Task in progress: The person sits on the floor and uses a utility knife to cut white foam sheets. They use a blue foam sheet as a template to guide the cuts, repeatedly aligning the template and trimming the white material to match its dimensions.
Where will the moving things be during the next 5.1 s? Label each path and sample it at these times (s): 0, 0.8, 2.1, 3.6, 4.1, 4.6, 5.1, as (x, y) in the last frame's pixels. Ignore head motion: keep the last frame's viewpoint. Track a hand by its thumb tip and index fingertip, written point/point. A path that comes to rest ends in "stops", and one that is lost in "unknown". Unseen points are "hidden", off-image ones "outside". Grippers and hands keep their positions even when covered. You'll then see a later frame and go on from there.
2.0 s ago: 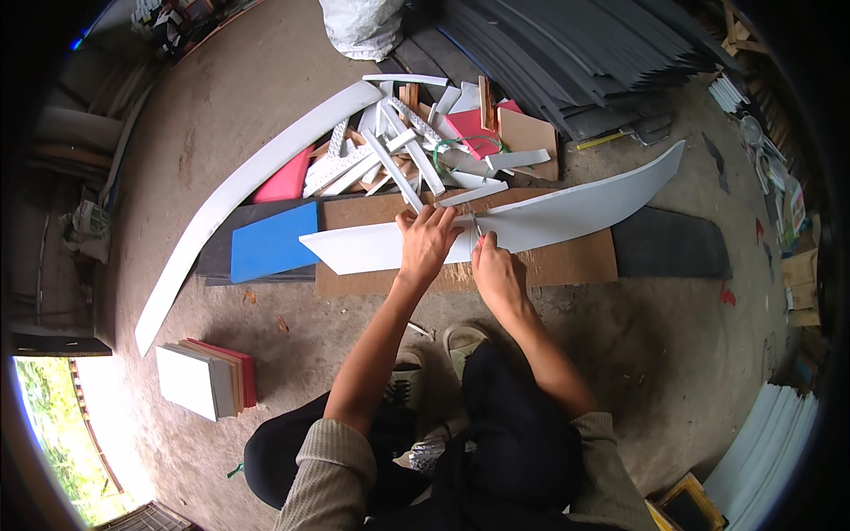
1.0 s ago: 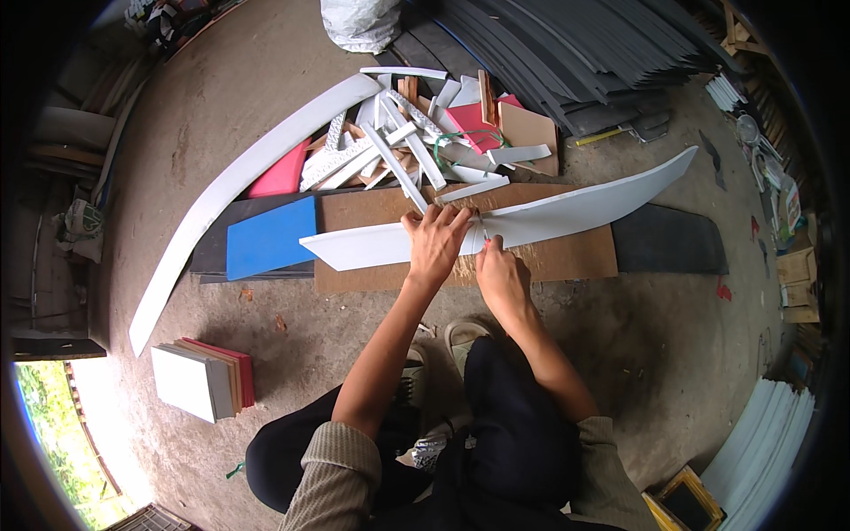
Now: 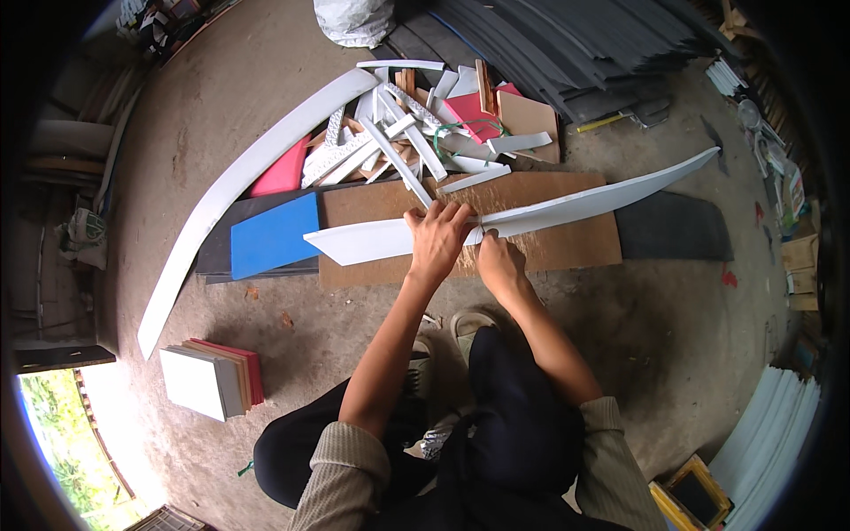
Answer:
blue foam template: (274, 236) (274, 236) (274, 236) (362, 221) (381, 243) (381, 230) (388, 227)
red utility knife: (483, 236) (477, 252) (462, 209) (441, 216) (413, 221) stops
short white foam rectangle: (377, 240) (376, 237) (363, 163) (395, 199) stops
long white foam sheet: (584, 204) (581, 195) (570, 187) stops
left hand: (471, 226)/(466, 215) (478, 216)/(470, 209) (287, 218)/(265, 234) (331, 267)/(323, 255) (358, 285)/(340, 267) (350, 260)/(338, 239) (355, 260)/(343, 237)
right hand: (478, 243)/(486, 244) (475, 262)/(482, 267) (441, 158)/(460, 150) (446, 215)/(452, 207) (435, 229)/(437, 210) (416, 241)/(413, 223) (424, 237)/(425, 221)

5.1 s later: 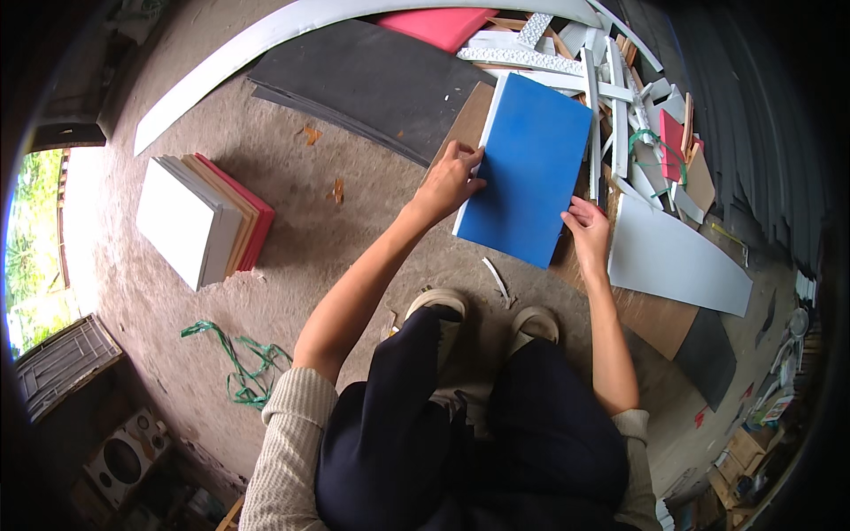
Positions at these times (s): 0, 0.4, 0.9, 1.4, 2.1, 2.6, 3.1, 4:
left hand: (482, 183)/(485, 149) (480, 182)/(484, 148) (478, 183)/(478, 149) (481, 183)/(480, 147) (506, 122)/(521, 75) (496, 222)/(506, 155) (459, 244)/(481, 204) (460, 244)/(458, 193)

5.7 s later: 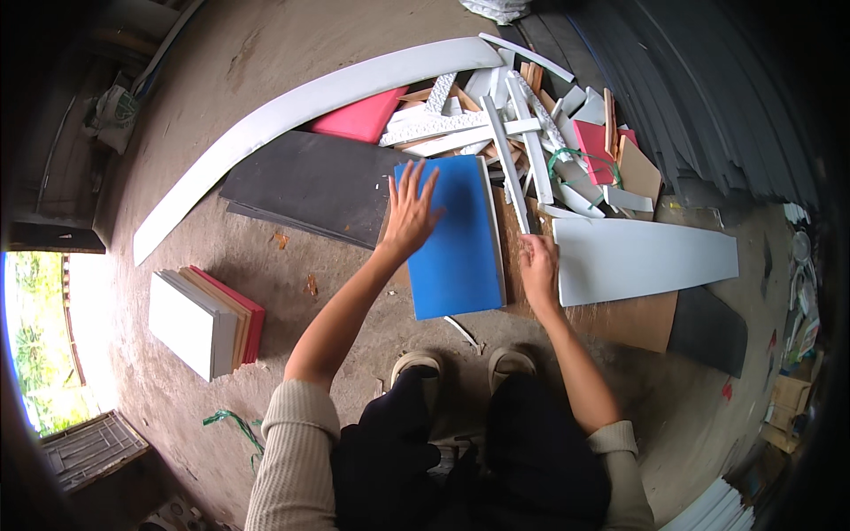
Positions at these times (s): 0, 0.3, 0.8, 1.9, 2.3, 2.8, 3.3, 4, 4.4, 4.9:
red utility knife: (527, 247) (534, 248) (502, 206) (508, 328) (509, 330) (488, 191) (505, 264) (509, 222) (494, 206) (507, 326)
left hand: (443, 210)/(438, 169) (464, 294)/(464, 219) (471, 279)/(458, 214) unknown
right hand: (522, 253)/(528, 238) (531, 263)/(544, 238) (494, 186)/(505, 184) (502, 338)/(513, 329) (503, 334)/(512, 325) (485, 178)/(494, 180) (495, 232)/(497, 241) (507, 214)/(515, 217) (487, 180)/(489, 188) (508, 332)/(516, 330)

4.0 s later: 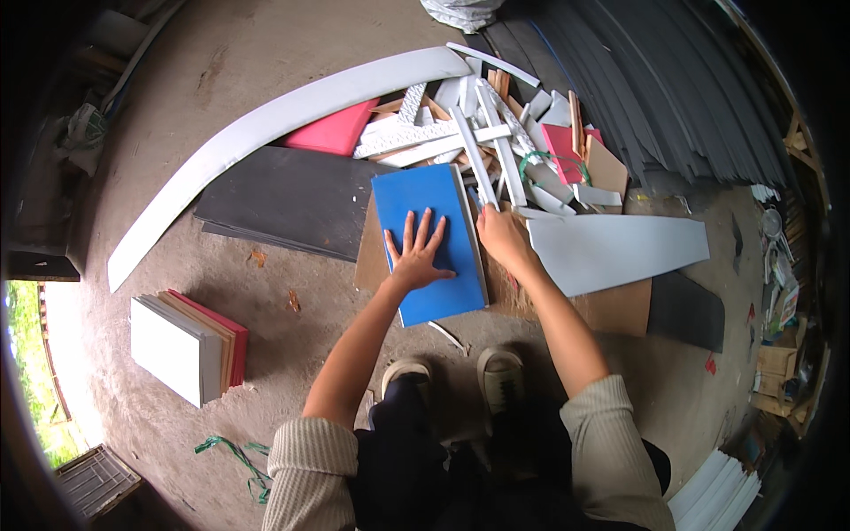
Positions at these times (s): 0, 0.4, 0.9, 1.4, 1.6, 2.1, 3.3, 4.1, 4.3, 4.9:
blue foam template: (429, 243) (427, 244) (429, 244) (429, 244) (425, 243) (379, 250) (356, 246) stops
red utility knife: (489, 226) (476, 215) (492, 322) (498, 266) (493, 263) (506, 267) (568, 322) (565, 296) (565, 297) (556, 340)
short white foam rectangle: (470, 226) (470, 226) (470, 226) (470, 226) (470, 226) (470, 226) (473, 280) (482, 289) (483, 290) (485, 297)
left hand: (452, 280)/(442, 220) (454, 285)/(443, 224) (452, 279)/(444, 219) (454, 271)/(445, 220) (460, 253)/(440, 220) (420, 243)/(397, 212) (512, 235)/(509, 206) (534, 228)/(538, 205) (536, 228)/(538, 205) (522, 244)/(536, 216)
right hand: (482, 218)/(489, 221) (459, 187)/(461, 195) (491, 332)/(498, 329) (484, 255)/(495, 252) (479, 251)/(488, 249) (487, 248)/(504, 238) (555, 282)/(558, 273) (555, 276)/(565, 265) (555, 276)/(564, 269) (548, 289)/(553, 278)

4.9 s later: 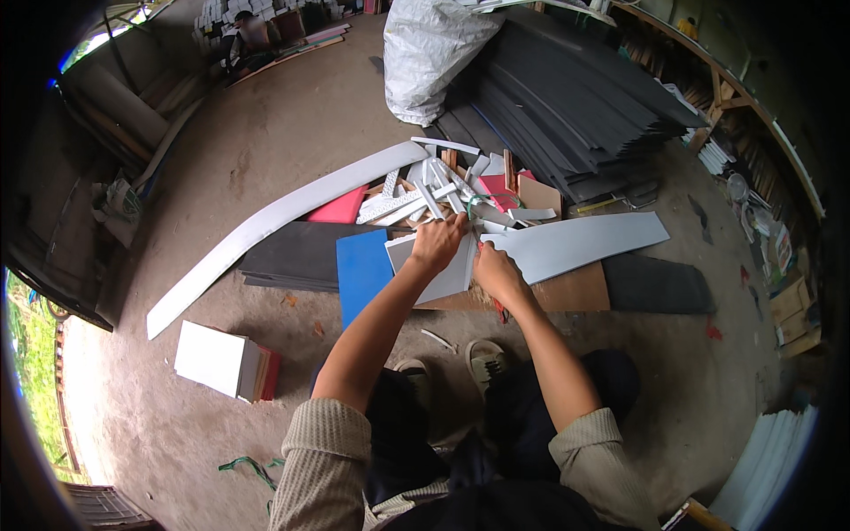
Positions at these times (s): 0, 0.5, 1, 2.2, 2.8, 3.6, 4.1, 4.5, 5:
red utility knife: (491, 281) (482, 288) (468, 303) (517, 237) (471, 234) (429, 264) (429, 264) (429, 264) (447, 269)
short white foam rectangle: (442, 271) (424, 263) (413, 258) (434, 262) (383, 255) (249, 287) (206, 359) (211, 352) (211, 352)
thin white foam strip: hidden hidden (471, 257) (450, 217) (435, 209) stops
left hand: (456, 232)/(460, 214) (481, 246)/(475, 229) (477, 236)/(466, 224) (408, 214)/(396, 213) (338, 281)/(335, 279) (263, 345)/(256, 349) (234, 392)/(224, 396) (264, 359)/(251, 359) (399, 313)/(395, 301)
right hand: (479, 253)/(485, 252) (472, 282)/(479, 282) (466, 307)/(472, 307) (512, 255)/(520, 243) (466, 243)/(475, 236) (314, 300)/(306, 281) (249, 340)/(243, 334) (303, 318)/(292, 313) (464, 292)/(466, 272)

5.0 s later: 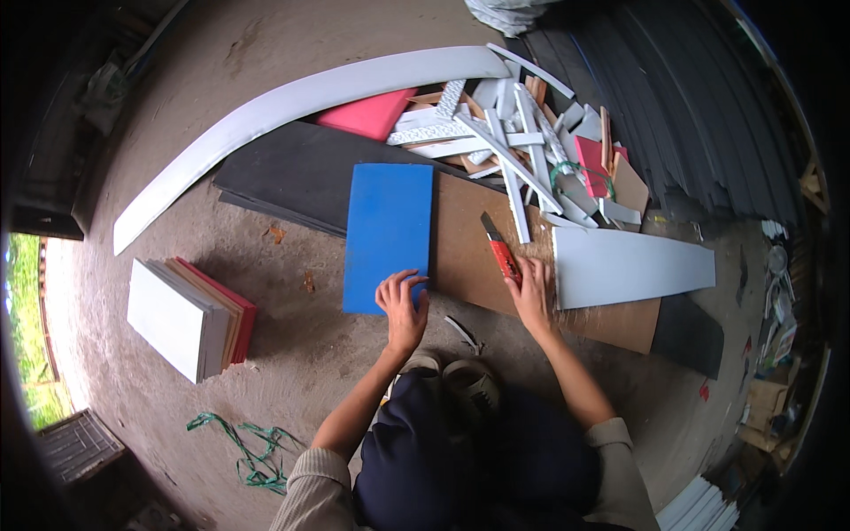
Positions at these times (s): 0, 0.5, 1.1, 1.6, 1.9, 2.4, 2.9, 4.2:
blue foam template: (388, 236) (388, 236) (388, 236) (388, 236) (388, 236) (388, 236) (332, 206) (448, 248)
red utility knife: (501, 250) (537, 268) (619, 303) (627, 257) (517, 231) (488, 223) (501, 222) (572, 252)
long white foam sheet: (632, 265) (632, 265) (637, 266) (583, 267) (526, 257) (505, 253) (513, 252) (513, 252)
left hand: (422, 293)/(421, 278) (442, 255)/(441, 241) (567, 256)/(549, 224) (449, 233)/(436, 220) (344, 230)/(335, 217) (333, 282)/(345, 281) (230, 229)/(241, 231) (379, 264)/(366, 243)
right hand: (509, 280)/(521, 257) (535, 289)/(546, 273) (620, 306)/(619, 299) (608, 267)/(615, 258) (499, 246)/(520, 226) (469, 251)/(498, 219) (494, 241)/(513, 220) (524, 255)/(539, 235)

